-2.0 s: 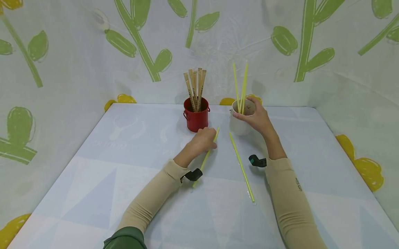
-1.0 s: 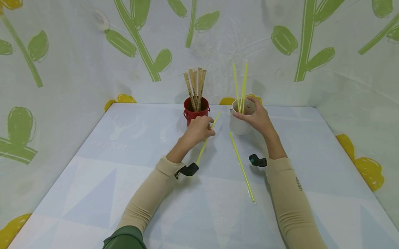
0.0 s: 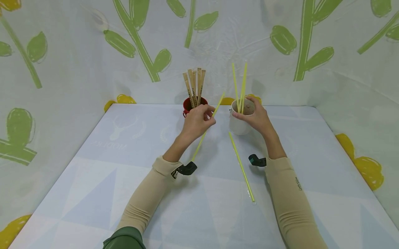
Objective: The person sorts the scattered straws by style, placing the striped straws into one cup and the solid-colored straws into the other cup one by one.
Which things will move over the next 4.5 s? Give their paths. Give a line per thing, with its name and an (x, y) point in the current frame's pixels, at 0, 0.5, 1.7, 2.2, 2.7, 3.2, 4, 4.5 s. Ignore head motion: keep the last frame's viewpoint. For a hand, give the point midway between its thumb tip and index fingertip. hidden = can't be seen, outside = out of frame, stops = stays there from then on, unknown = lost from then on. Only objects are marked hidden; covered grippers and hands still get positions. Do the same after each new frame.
yellow-green straw: (208, 129) (211, 121) (222, 111) (224, 93) (227, 74) (238, 60) (241, 81) (243, 93)
left hand: (212, 115) (212, 108) (221, 97) (223, 76) (226, 57) (238, 48) (240, 70) (242, 83)

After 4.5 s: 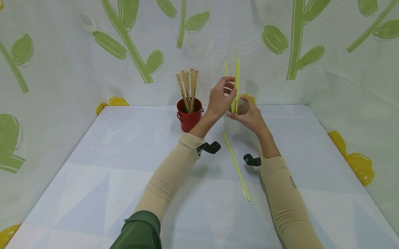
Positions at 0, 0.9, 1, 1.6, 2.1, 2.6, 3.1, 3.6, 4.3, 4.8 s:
left hand: (235, 83) (233, 91) (233, 92) (228, 99) (223, 107) (225, 119) (229, 127) (230, 134) (230, 143) (232, 147)

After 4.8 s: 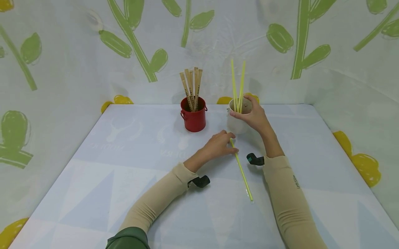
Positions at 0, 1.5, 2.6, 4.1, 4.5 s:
yellow-green straw: (241, 167) (241, 169) (216, 168) (208, 153) (208, 149)
left hand: (236, 146) (230, 150) (226, 146) (223, 144) (221, 142)

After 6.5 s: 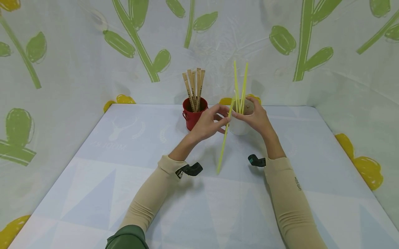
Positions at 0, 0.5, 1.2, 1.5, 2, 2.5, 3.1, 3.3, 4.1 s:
yellow-green straw: (226, 132) (225, 122) (229, 90) (230, 75) (235, 68) (236, 72) (232, 77) (235, 76) (243, 85)
left hand: (230, 116) (226, 102) (227, 71) (228, 57) (233, 49) (234, 54) (231, 56) (234, 55) (243, 66)

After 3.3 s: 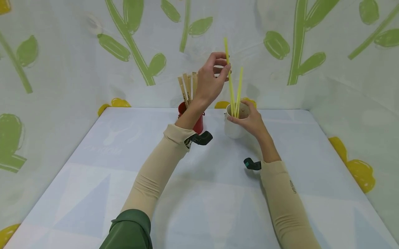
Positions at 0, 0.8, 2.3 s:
yellow-green straw: (230, 81) (238, 90) (233, 98)
left hand: (229, 61) (237, 71) (232, 92)

